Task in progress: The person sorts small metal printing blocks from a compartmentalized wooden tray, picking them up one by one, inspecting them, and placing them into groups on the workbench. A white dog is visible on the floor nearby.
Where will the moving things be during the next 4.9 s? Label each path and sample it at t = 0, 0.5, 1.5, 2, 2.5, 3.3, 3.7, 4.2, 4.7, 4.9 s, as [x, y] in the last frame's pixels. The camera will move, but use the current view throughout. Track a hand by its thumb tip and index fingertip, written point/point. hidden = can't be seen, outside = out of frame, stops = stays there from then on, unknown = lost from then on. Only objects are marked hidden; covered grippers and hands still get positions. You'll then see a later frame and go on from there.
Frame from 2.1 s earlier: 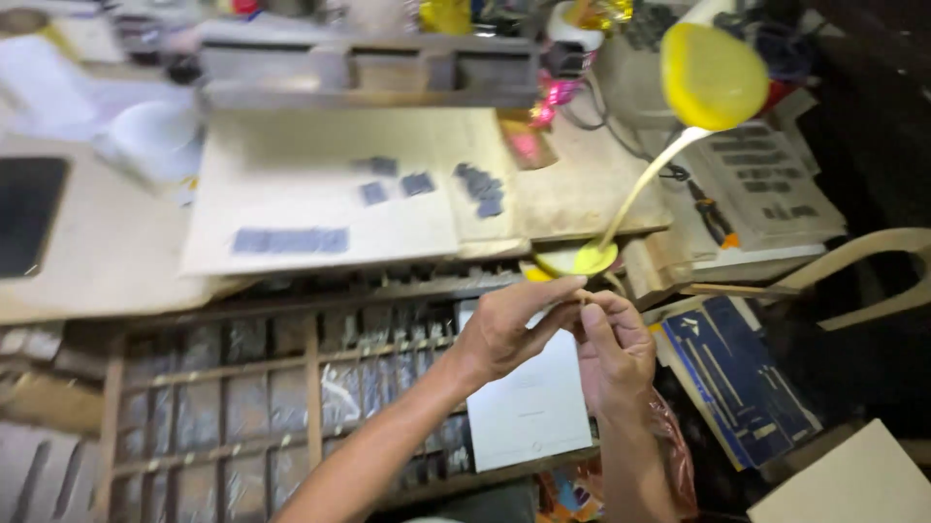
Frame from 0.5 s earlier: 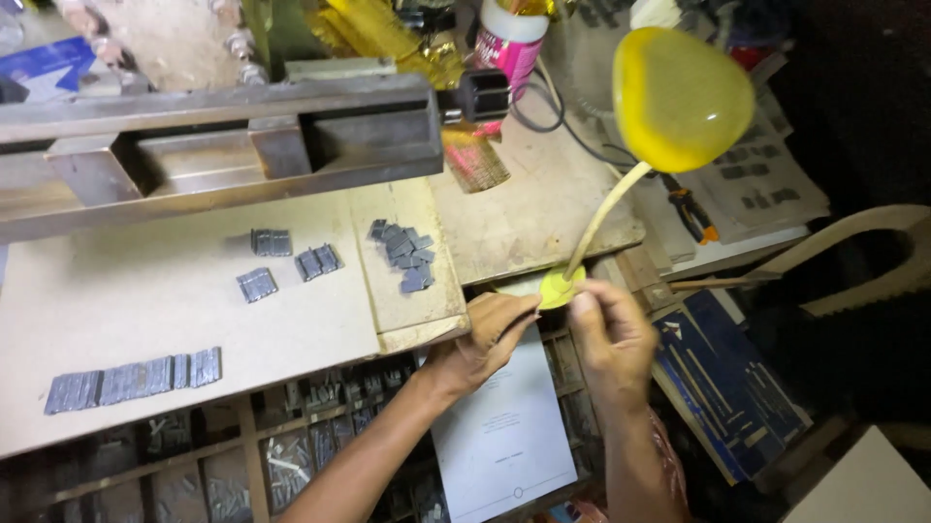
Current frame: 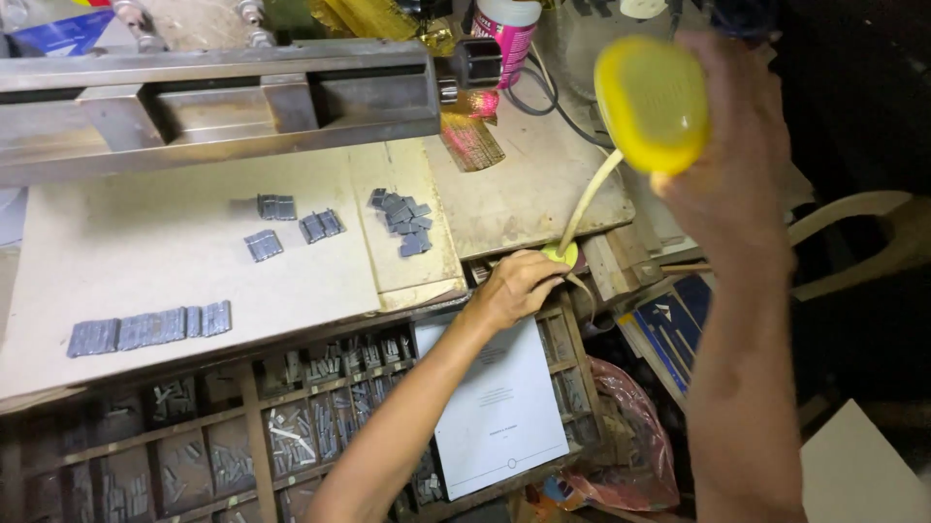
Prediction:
yellow gooseneck desk lamp: [653, 105] [609, 250] [588, 277] stops
thin metal type piece: hidden hidden [464, 476] [481, 471] [483, 471] [470, 499] [349, 341] [288, 279] stops
left hand: [563, 281]/[573, 269] [547, 277]/[551, 277] [448, 489]/[449, 460] [461, 484]/[466, 457] [466, 483]/[476, 461] outside/[414, 504] [286, 519]/[280, 493] outside/[257, 506] outside/[259, 500] outside/[255, 507]
right hand: [661, 161]/[684, 46] [611, 270]/[624, 170] [469, 488]/[465, 479] [481, 481]/[476, 475] [484, 477]/[479, 475] [482, 522]/[488, 519] [347, 393]/[352, 394] [275, 313]/[281, 311] [288, 307]/[290, 301] [402, 253]/[395, 235]

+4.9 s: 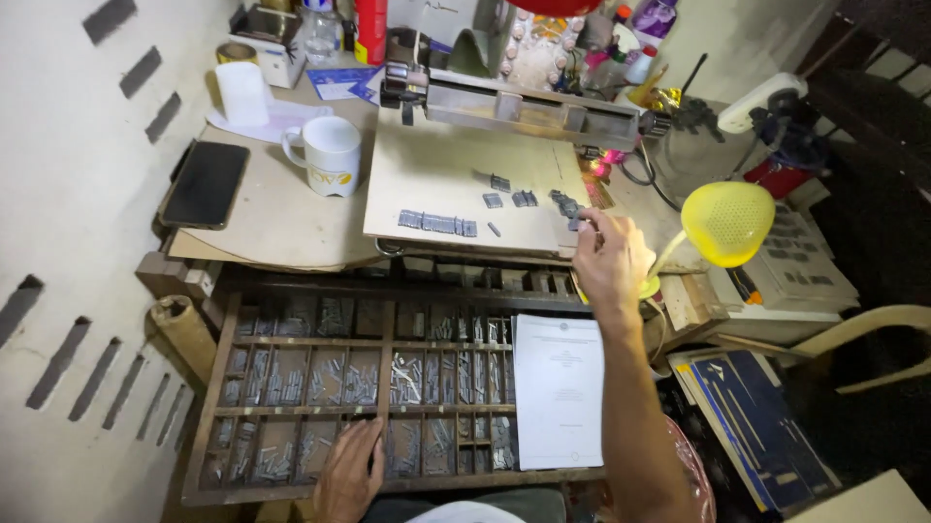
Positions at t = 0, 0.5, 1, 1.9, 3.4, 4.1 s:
flat metal spacer block: hidden [576, 231] [560, 250] [492, 229] hidden hidden
left hand: [380, 446]/[382, 421] [382, 446]/[385, 427] [381, 449]/[384, 428] [380, 449]/[379, 422] [396, 234]/[407, 197] [401, 225]/[412, 202]
right hand: [582, 225]/[574, 216] [587, 228]/[587, 238] [572, 254]/[565, 242] [486, 232]/[494, 224] [479, 247]/[467, 204] [465, 238]/[452, 202]

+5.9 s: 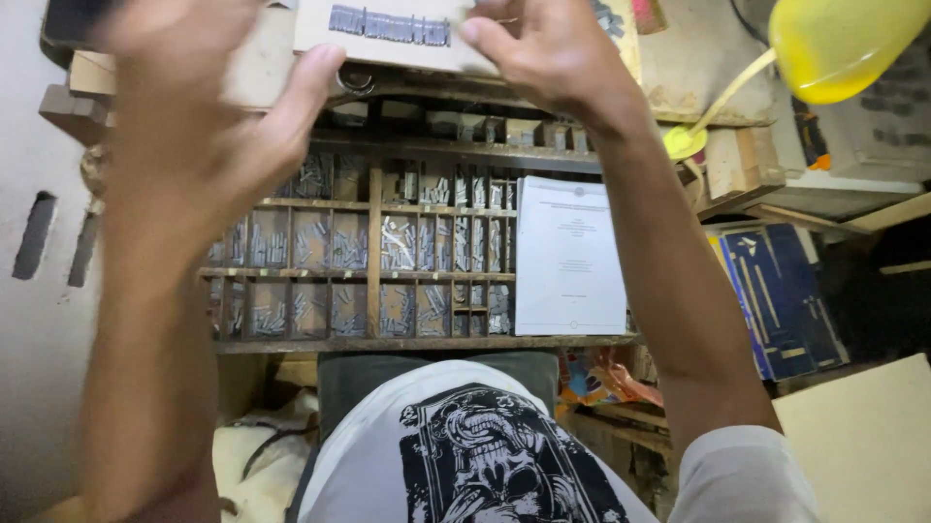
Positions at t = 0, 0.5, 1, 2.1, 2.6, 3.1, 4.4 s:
small bunch of metal type pieces: hidden hidden hidden [449, 304] [413, 337] [313, 380] [359, 352]
right hand: [464, 28]/[460, 30] [472, 273]/[465, 264] [437, 276]/[435, 270] [455, 306]/[450, 306] [415, 336]/[416, 347] [284, 338]/[288, 335] [395, 333]/[389, 316]

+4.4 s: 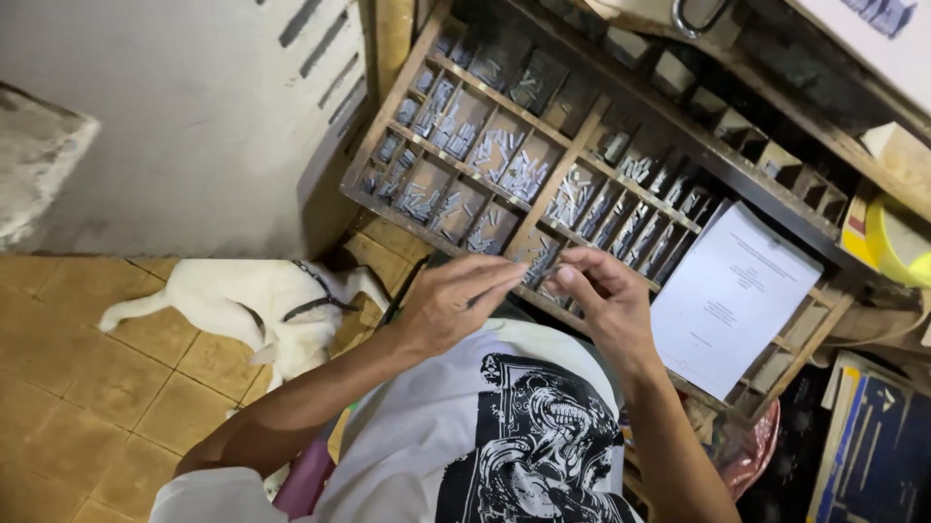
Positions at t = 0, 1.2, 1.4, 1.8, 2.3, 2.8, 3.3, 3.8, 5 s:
small bunch of metal type pieces: [524, 272] [401, 254] [401, 247] [401, 245] [392, 232] [477, 240] [514, 245] [436, 221] [437, 181]
left hand: [511, 281]/[525, 271] [396, 269]/[409, 256] [395, 259]/[405, 243] [398, 255]/[403, 236] [393, 239]/[391, 217] [476, 247]/[479, 225] [491, 267]/[517, 246] [433, 234]/[439, 218] [440, 190]/[434, 153]
right hand: [559, 273]/[560, 253] [384, 199]/[390, 195] [383, 194]/[390, 188] [389, 197]/[393, 191] [408, 184]/[405, 181] [513, 227]/[511, 216] [513, 238]/[507, 245] [484, 73]/[487, 44] [475, 56]/[494, 49]

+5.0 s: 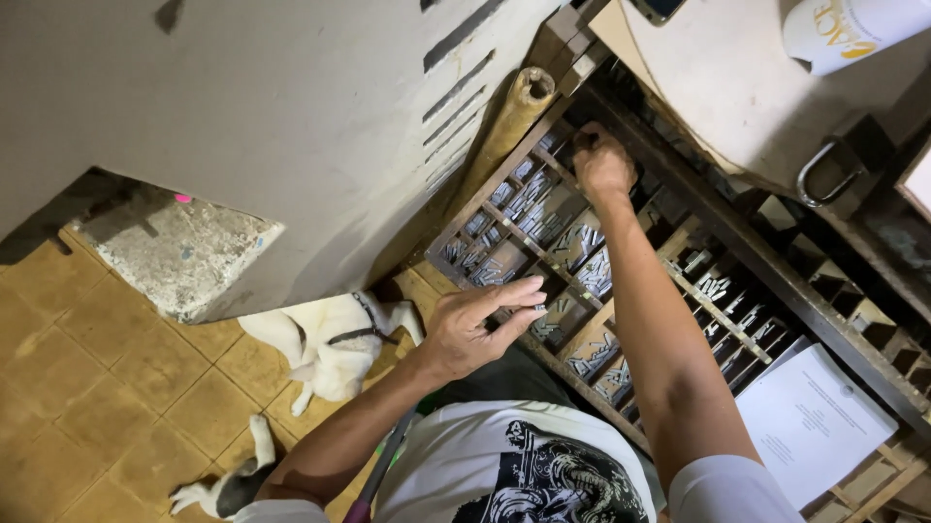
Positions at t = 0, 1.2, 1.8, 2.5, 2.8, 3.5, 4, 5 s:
small bunch of metal type pieces: [540, 302] [582, 336] [636, 410] [623, 407] [651, 413] [703, 431] [721, 455] [706, 451]
left hand: [539, 308]/[543, 278] [581, 339]/[590, 331] [617, 410]/[644, 400] [601, 412]/[622, 416] [634, 415]/[655, 417] [680, 435]/[711, 433] [698, 458]/[732, 460] [694, 449]/[714, 453]
right hand: [570, 149]/[587, 142] [615, 303]/[617, 297] [635, 416]/[630, 402] [677, 358]/[678, 353] [676, 367]/[678, 363] [740, 442]/[752, 425] [730, 460]/[722, 449] [699, 448]/[687, 448]

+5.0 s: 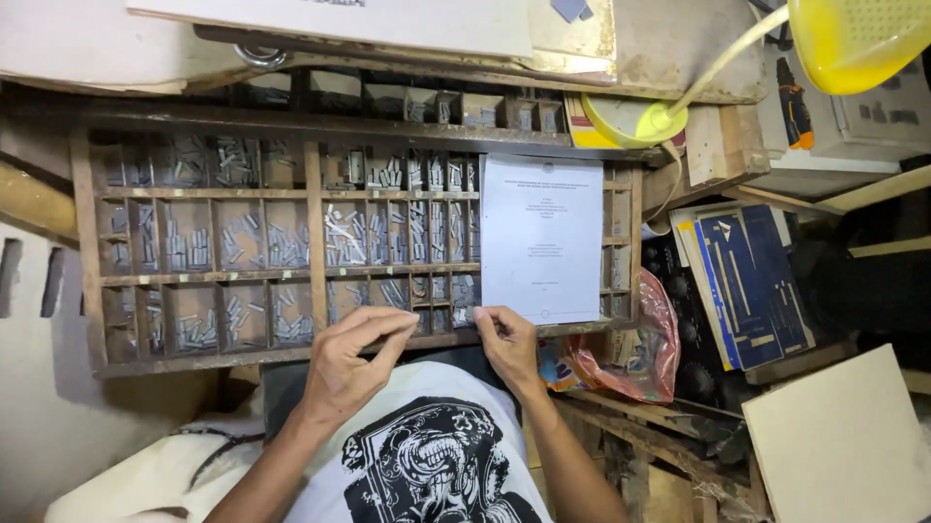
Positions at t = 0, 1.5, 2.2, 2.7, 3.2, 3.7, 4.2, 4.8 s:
small bunch of metal type pieces: [415, 323] [429, 334] [430, 337] [433, 336] [432, 337] [442, 336] [445, 328] [448, 330]
left hand: [407, 330]/[419, 319] [430, 341]/[423, 306] [432, 342]/[426, 306] [432, 340]/[428, 309] [434, 342]/[430, 309] [440, 341]/[447, 330] [442, 333]/[447, 321] [446, 334]/[451, 326]
right hand: [475, 307]/[471, 314] [483, 303]/[477, 314] [481, 304]/[477, 314] [482, 305]/[476, 316] [481, 305]/[476, 315] [482, 308]/[481, 333] [479, 308]/[495, 348] [482, 303]/[496, 345]

